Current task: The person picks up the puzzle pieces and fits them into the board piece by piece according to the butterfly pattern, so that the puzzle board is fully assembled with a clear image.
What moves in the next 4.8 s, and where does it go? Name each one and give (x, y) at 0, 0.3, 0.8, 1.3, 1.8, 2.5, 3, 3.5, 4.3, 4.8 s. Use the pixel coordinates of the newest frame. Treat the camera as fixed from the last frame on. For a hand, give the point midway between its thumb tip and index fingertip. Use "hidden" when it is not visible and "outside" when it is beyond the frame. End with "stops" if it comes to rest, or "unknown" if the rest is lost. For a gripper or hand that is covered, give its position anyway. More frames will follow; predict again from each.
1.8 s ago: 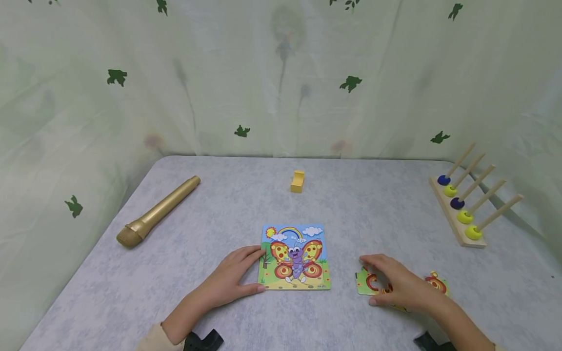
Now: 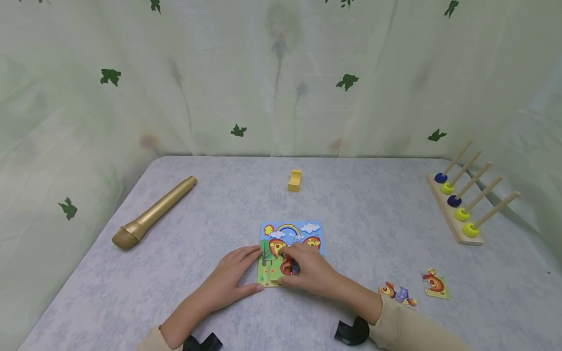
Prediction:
purple butterfly body puzzle piece: (399, 294) (399, 294) (399, 294) (399, 294) (399, 294) (399, 294) (399, 294) (397, 294) (359, 271) (304, 266)
right hand: (270, 267) (265, 268) (267, 267) (267, 268) (300, 265) (380, 281) (382, 291) (381, 294) (343, 272) (291, 268)

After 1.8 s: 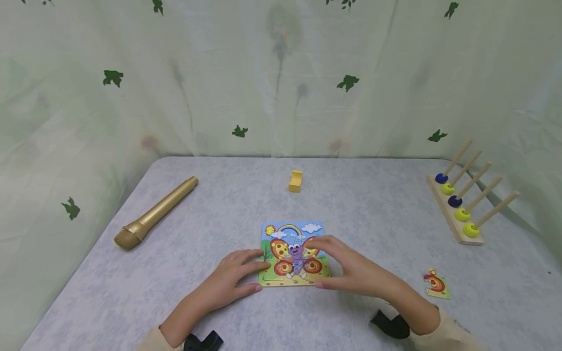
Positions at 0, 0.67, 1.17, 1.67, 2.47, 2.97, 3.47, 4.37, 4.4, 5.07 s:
purple butterfly body puzzle piece: (399, 294) (399, 294) (399, 294) (398, 294) (360, 271) (305, 266) (295, 268) stops
right hand: (302, 265) (381, 280) (383, 291) (382, 294) (344, 272) (292, 267) (282, 269) (285, 269) stops

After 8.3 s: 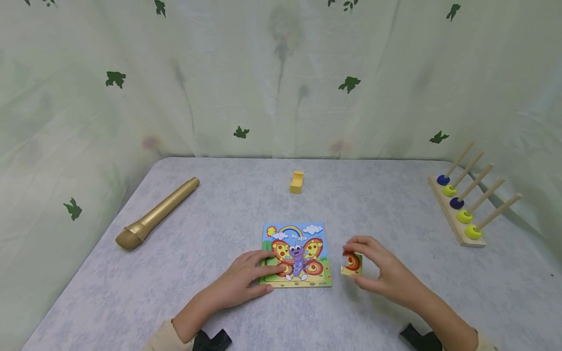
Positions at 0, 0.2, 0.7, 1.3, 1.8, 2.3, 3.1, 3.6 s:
corner puzzle piece with red wing: (352, 263) (331, 265) (318, 270) stops
right hand: (339, 263) (319, 266) (307, 271) (301, 270) (300, 270) (299, 270) (302, 270) (304, 268)

